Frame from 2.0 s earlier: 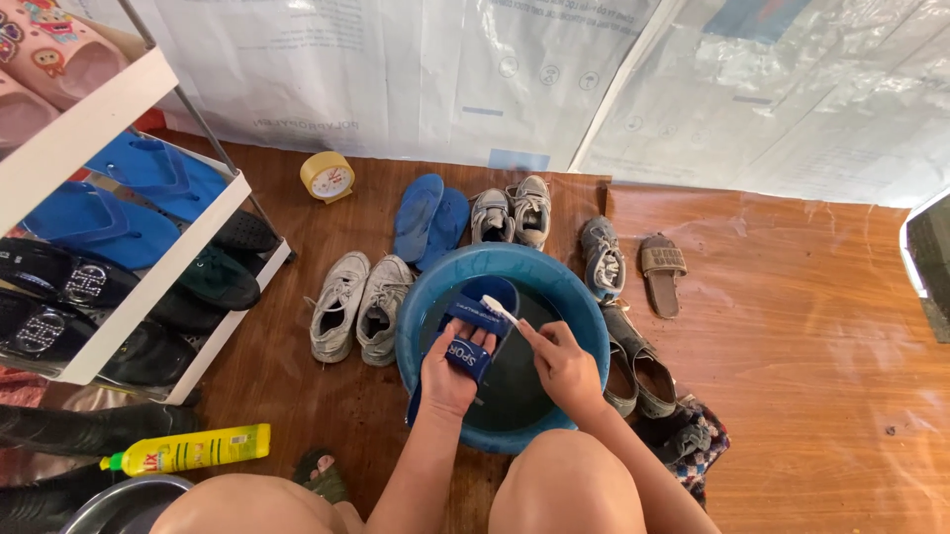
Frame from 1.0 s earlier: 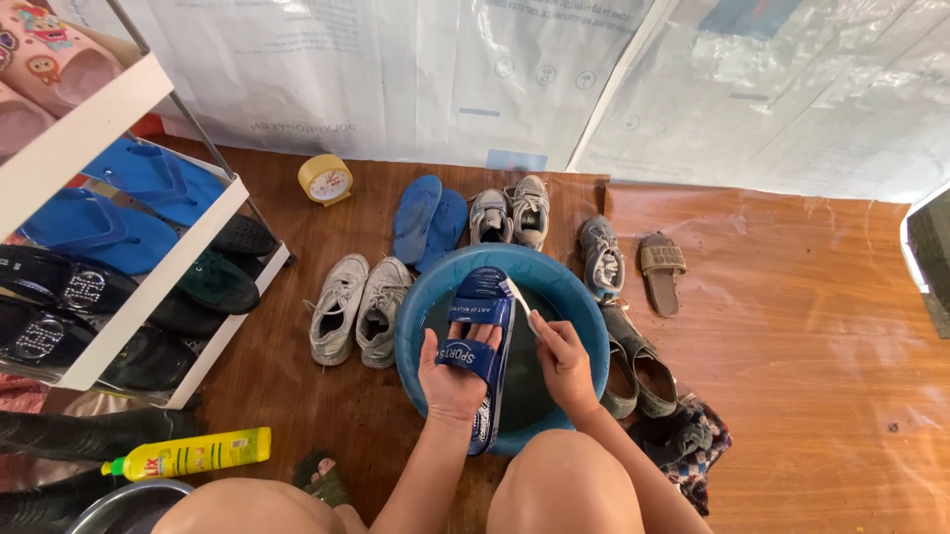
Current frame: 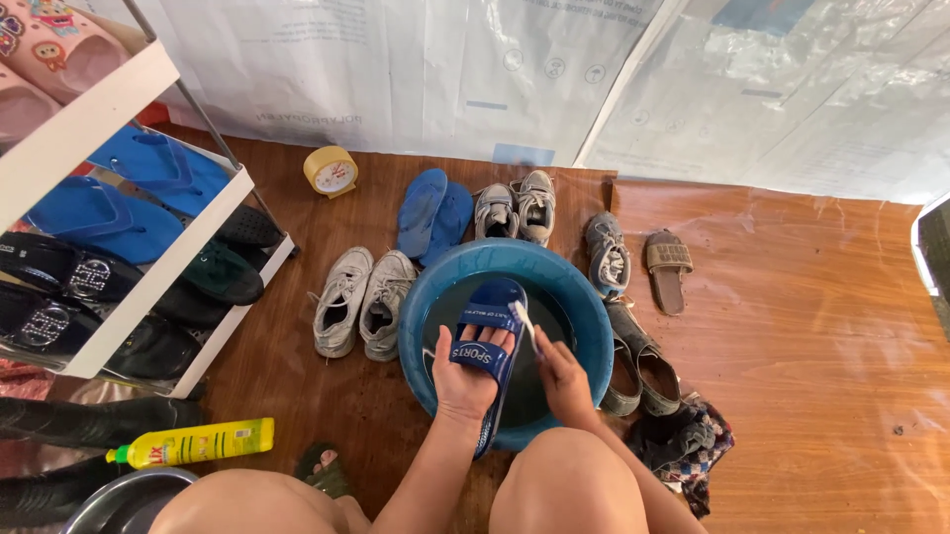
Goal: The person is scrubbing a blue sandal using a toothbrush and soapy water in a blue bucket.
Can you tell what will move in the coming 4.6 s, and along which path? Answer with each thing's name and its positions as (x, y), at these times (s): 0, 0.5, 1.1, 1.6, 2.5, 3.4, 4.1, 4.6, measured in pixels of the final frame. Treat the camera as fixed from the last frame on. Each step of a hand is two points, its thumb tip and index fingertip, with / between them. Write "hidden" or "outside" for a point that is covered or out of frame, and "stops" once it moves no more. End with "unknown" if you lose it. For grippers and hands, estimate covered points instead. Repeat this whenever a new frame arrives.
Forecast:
navy blue SPORTS slide sandal: (484, 353) (462, 355) (459, 353) (450, 351) (451, 347) (445, 349) (444, 351) (434, 347)
white and purple toothbrush: (528, 326) (520, 346) (521, 329) (522, 333) (523, 318) (523, 336) (516, 327) (510, 324)
left hand: (436, 325)/(473, 314) (446, 315)/(474, 301) (452, 313)/(482, 298) (454, 316)/(483, 300) (507, 357)/(503, 313) (499, 355)/(495, 315) (508, 343)/(512, 338) (501, 335)/(503, 337)

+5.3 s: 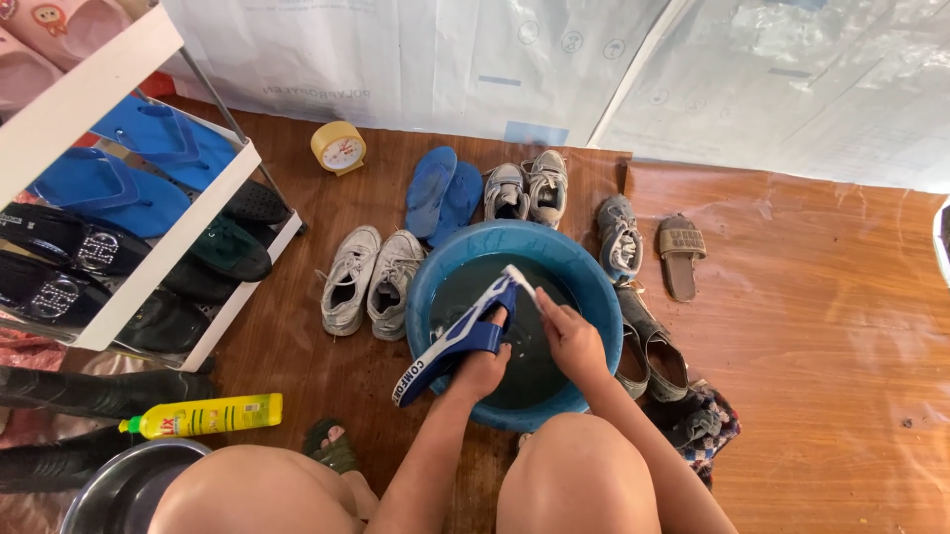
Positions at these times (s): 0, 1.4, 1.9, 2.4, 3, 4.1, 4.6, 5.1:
navy blue SPORTS slide sandal: (456, 337) (455, 307) (485, 295) (520, 258) (546, 281) (579, 266) (554, 271) (579, 298)
white and purple toothbrush: (528, 289) (488, 328) (508, 310) (513, 337) (146, 508) outside (360, 379) (469, 323)
left hand: (527, 327)/(512, 339) (487, 285)/(486, 275) (504, 282)/(504, 267) (505, 306)/(505, 308) (143, 474)/(139, 407) outside (371, 410)/(366, 384) (472, 343)/(468, 351)
right hand: (548, 322)/(538, 290) (512, 325)/(515, 296) (513, 300)/(523, 287) (524, 266)/(532, 258) (551, 279)/(550, 256) (586, 273)/(596, 248) (566, 288)/(565, 253) (589, 309)/(589, 277)

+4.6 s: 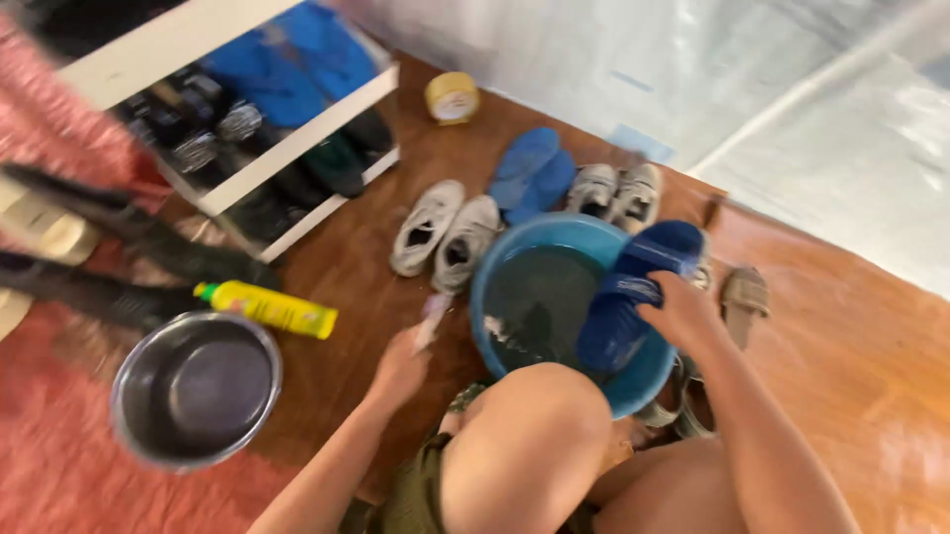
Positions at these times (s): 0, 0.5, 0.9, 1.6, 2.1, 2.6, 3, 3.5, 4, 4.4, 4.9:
navy blue SPORTS slide sandal: (638, 294) (661, 328) (650, 323) (649, 303) (646, 298) (651, 294) (654, 287) (646, 290) (650, 289) (651, 290) (643, 291)
white and purple toothbrush: (429, 326) (529, 314) (591, 308) (592, 297) (586, 296) (611, 300) (621, 297) (583, 284) (606, 285) (612, 295) (576, 291)
left hand: (432, 358)/(432, 333) (526, 333)/(519, 339) (571, 322)/(580, 305) (578, 314)/(581, 297) (573, 316)/(575, 296) (594, 318)/(598, 297) (603, 316)/(609, 297) (571, 303)/(571, 287) (590, 302)/(592, 285) (593, 312)/(598, 293) (564, 306)/(567, 290)
right hand: (646, 314)/(655, 281) (670, 342)/(678, 311) (670, 346)/(675, 319) (665, 328)/(674, 299) (662, 322)/(669, 292) (657, 312)/(668, 288) (655, 310)/(666, 286) (651, 311)/(664, 285) (644, 315)/(661, 285) stops

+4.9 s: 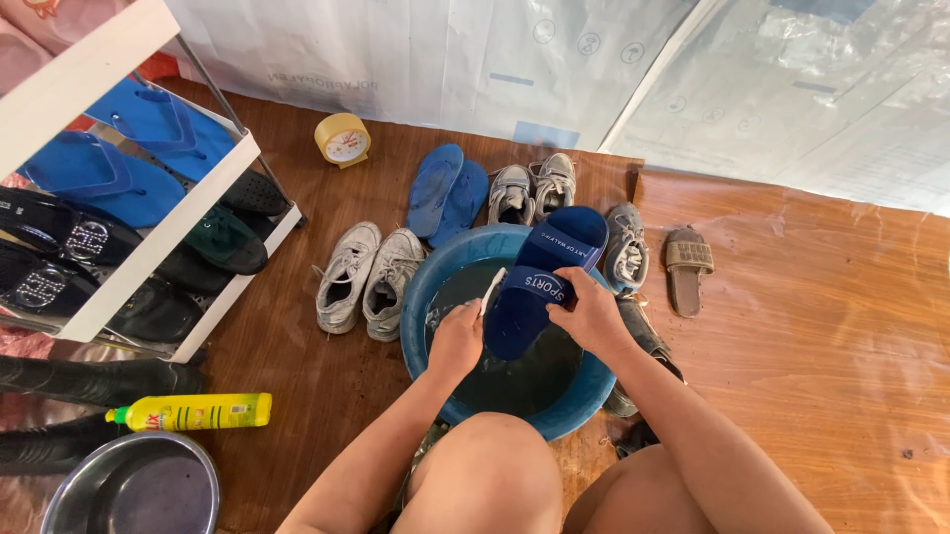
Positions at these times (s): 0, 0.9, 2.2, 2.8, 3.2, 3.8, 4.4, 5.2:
navy blue SPORTS slide sandal: (545, 282) (545, 281) (545, 279) (573, 284) (582, 289) (561, 293) (568, 287) (552, 289)
white and purple toothbrush: (487, 298) (517, 297) (527, 300) (475, 321) (465, 345) (514, 284) (518, 294) (504, 291)
left hand: (479, 318)/(479, 299) (505, 321)/(508, 296) (508, 323)/(514, 300) (466, 344)/(465, 330) (467, 375)/(462, 386) (496, 303)/(508, 292) (504, 317)/(505, 296) (489, 310)/(493, 295)
right hand: (553, 310)/(557, 274) (548, 310)/(556, 274) (571, 308)/(556, 274) (592, 294)/(593, 263) (602, 294)/(609, 257) (585, 305)/(586, 252) (578, 303)/(584, 252) (573, 301)/(583, 250)

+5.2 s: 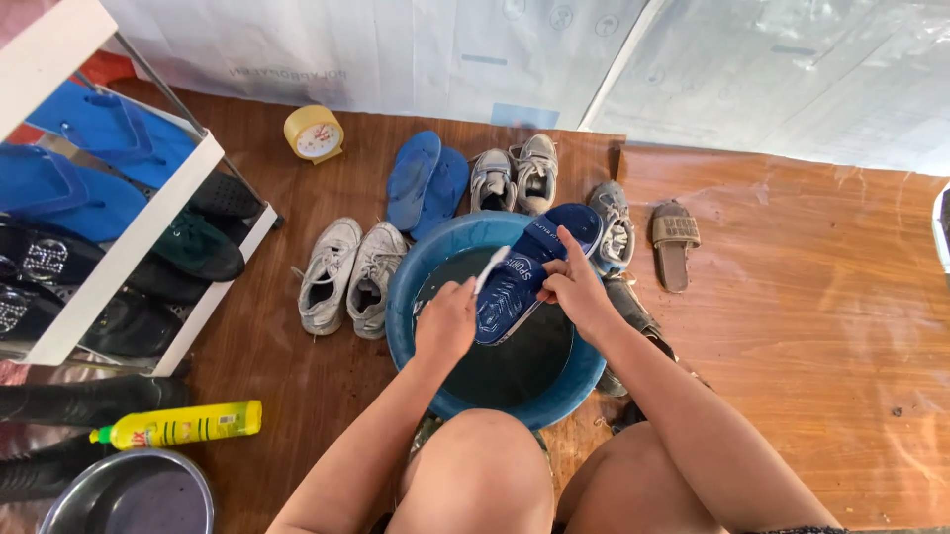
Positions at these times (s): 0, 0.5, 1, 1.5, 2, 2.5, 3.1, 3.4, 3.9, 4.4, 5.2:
navy blue SPORTS slide sandal: (533, 273) (530, 271) (537, 266) (541, 276) (530, 284) (522, 279) (539, 287) (539, 267) (561, 263) (538, 259) (486, 264)
white and purple toothbrush: (484, 277) (483, 274) (513, 288) (510, 316) (507, 299) (504, 309) (468, 302) (504, 261) (562, 295) (546, 300) (561, 260)
left hand: (469, 298)/(473, 282) (469, 297)/(471, 281) (494, 310)/(499, 289) (484, 330)/(494, 311) (480, 313)/(494, 295) (472, 322)/(495, 302) (454, 321)/(459, 304) (489, 297)/(494, 267) (507, 269)/(515, 272) (492, 269)/(529, 296) (407, 258)/(476, 229)
right hand: (554, 284)/(562, 231) (552, 280)/(564, 225) (557, 286)/(565, 225) (557, 289)/(563, 234) (555, 287)/(561, 232) (555, 283)/(564, 229) (548, 269)/(560, 235) (523, 259)/(523, 254) (558, 252)/(548, 271) (530, 278)/(517, 285) (566, 293)/(555, 251)

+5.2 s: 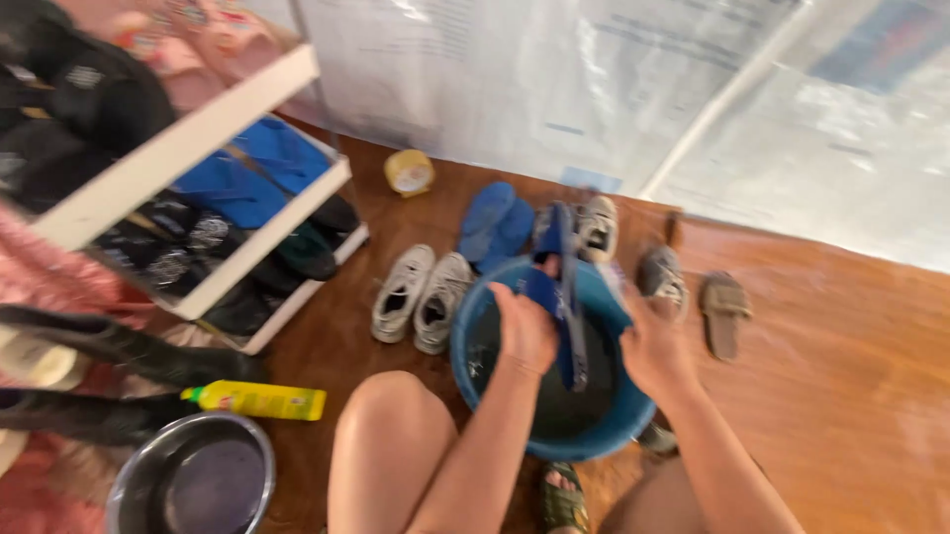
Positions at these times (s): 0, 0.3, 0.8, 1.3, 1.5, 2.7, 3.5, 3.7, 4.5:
navy blue SPORTS slide sandal: (558, 294) (551, 298) (569, 335) (550, 322) (561, 335) (564, 320) (548, 325) (551, 328) (553, 338)
white and purple toothbrush: (623, 300) (583, 329) (623, 300) (581, 364) (601, 334) (622, 304) (613, 310) (612, 318) (617, 320)
left hand: (491, 281)/(553, 263) (475, 283)/(532, 264) (498, 301)/(564, 299) (478, 288)/(546, 290) (491, 296)/(561, 298) (567, 317)/(572, 305) (582, 340)/(582, 311) (590, 347)/(587, 312) (605, 369)/(612, 339)
right hand: (624, 330)/(619, 291) (606, 345)/(583, 313) (636, 322)/(623, 298) (609, 372)/(587, 357) (627, 349)/(606, 328) (643, 327)/(634, 311) (635, 333)/(627, 317) (637, 333)/(627, 322) (636, 338)/(632, 325)

